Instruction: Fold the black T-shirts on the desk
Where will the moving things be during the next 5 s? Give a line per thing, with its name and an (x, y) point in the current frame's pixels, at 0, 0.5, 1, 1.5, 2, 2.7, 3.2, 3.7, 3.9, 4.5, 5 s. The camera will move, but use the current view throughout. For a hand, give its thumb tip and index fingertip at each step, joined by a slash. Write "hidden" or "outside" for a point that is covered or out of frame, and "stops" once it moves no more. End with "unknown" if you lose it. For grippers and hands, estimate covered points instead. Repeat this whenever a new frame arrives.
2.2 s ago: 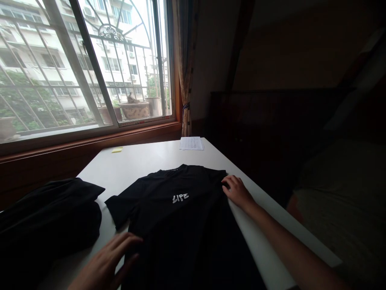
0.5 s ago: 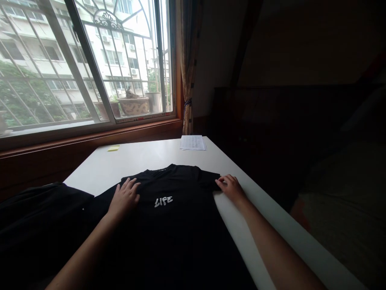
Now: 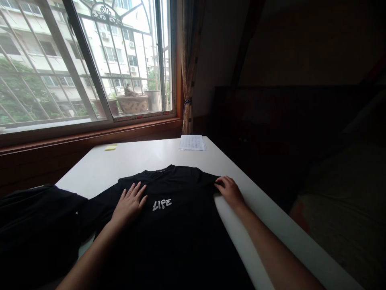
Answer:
left hand: (145, 198)/(146, 186) (147, 197)/(146, 185) (183, 214)/(188, 202) (225, 246)/(227, 224) unknown
right hand: (216, 183)/(216, 183) (211, 193)/(211, 192) (211, 194)/(211, 196) (213, 193)/(213, 195) (214, 191)/(212, 190) (212, 190)/(210, 186) (216, 186)/(211, 183) (211, 197)/(207, 185) (212, 196)/(209, 185) (213, 189)/(209, 183) (217, 188)/(215, 184)

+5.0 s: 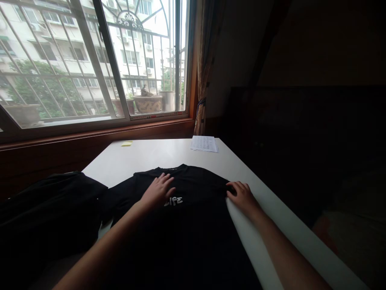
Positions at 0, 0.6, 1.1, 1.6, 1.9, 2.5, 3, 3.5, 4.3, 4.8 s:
left hand: (174, 191)/(174, 180) (153, 192)/(153, 182) stops
right hand: (229, 191)/(226, 186) (233, 194)/(231, 191) (233, 194)/(231, 191) (233, 194)/(231, 191) (233, 193)/(231, 192) (233, 194)/(231, 192) (233, 193)/(233, 193) (233, 193)/(232, 193) (231, 192)/(226, 188) (218, 196)/(213, 190)

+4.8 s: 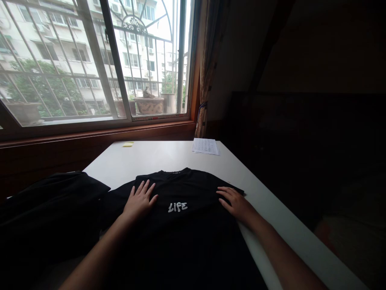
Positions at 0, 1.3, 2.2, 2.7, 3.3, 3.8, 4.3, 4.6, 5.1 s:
black T-shirt with white LIFE print: (180, 228) (181, 228) (204, 228) (212, 232) (210, 226) (209, 223) (207, 227) (205, 229) (204, 230)
left hand: (157, 196)/(155, 184) (157, 196)/(155, 184) (181, 267)/(190, 234) (182, 248)/(187, 224) (136, 196)/(137, 195) (128, 190)/(129, 193) (127, 189)/(127, 193) (127, 190)/(127, 194) (124, 190)/(123, 191)
right hand: (222, 200)/(216, 193) (223, 200)/(222, 200) (243, 198)/(243, 198) (250, 200)/(248, 199) (177, 198)/(176, 186) (169, 189)/(170, 178) (156, 221)/(153, 203) (144, 261)/(139, 227) (144, 265)/(139, 229)

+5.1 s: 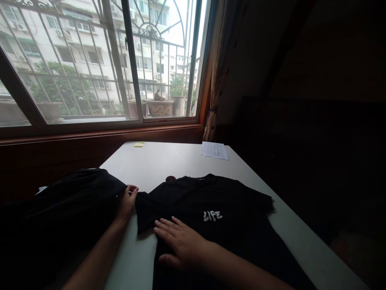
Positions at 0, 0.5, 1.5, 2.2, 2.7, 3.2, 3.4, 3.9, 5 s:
left hand: (138, 188)/(137, 190) (137, 187)/(135, 188) (179, 229)/(186, 205) (162, 231)/(163, 224) (160, 229)/(168, 229) (154, 234)/(163, 233) (163, 231)/(161, 233) (179, 242)/(181, 215) (179, 220)/(180, 208)
right hand: (162, 260)/(155, 227) (175, 191)/(173, 182) (173, 185)/(172, 182) (181, 196)/(179, 182) (170, 185)/(170, 173) (166, 184)/(163, 179) (166, 183)/(163, 179) (164, 192)/(159, 184) (208, 189)/(205, 179)

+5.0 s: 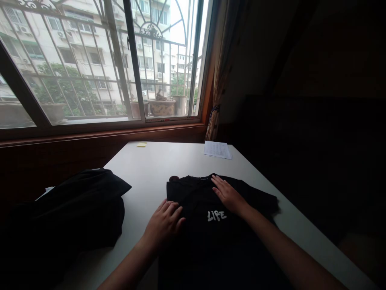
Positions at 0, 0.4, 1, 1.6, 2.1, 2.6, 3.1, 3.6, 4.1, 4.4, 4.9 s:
black T-shirt with white LIFE print: (220, 234) (220, 234) (220, 243) (212, 252) (189, 252) (186, 244) (185, 240) (187, 238) (186, 237) (186, 237) (188, 235)
left hand: (184, 221)/(185, 209) (183, 222)/(184, 205) (167, 227)/(172, 213) (148, 229)/(155, 214) (144, 225)/(153, 220) (186, 187)/(190, 184) (191, 177)/(192, 179) (206, 182)/(209, 182) (220, 197)/(224, 190) (219, 191)/(221, 184) (232, 193)/(231, 192)
right hand: (213, 189)/(209, 179) (235, 222)/(230, 204) (234, 228)/(230, 209) (227, 238)/(222, 216) (240, 219)/(235, 209) (247, 211)/(247, 205) (245, 217)/(245, 206) (252, 217)/(252, 213) (254, 223)/(251, 207) (258, 230)/(252, 219) (257, 227)/(255, 226)

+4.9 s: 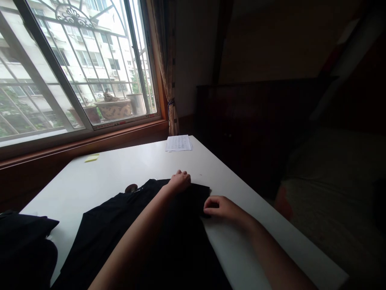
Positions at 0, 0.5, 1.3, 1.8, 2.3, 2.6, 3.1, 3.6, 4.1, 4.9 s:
left hand: (189, 184)/(190, 183) (185, 179)/(184, 180) (189, 187)/(193, 179) (190, 180)/(193, 180) (189, 176)/(191, 176) (190, 181)/(192, 177) (183, 180)/(190, 169) (158, 191)/(164, 186) (166, 188)/(167, 175) (175, 183)/(174, 173)
right hand: (206, 210)/(205, 210) (211, 210)/(207, 202) (206, 207)/(207, 204) (203, 204)/(205, 188) (197, 207)/(199, 195) (200, 204)/(198, 196) (200, 201)/(196, 198) (191, 236)/(183, 230) (201, 226)/(194, 218) (205, 221)/(200, 218)

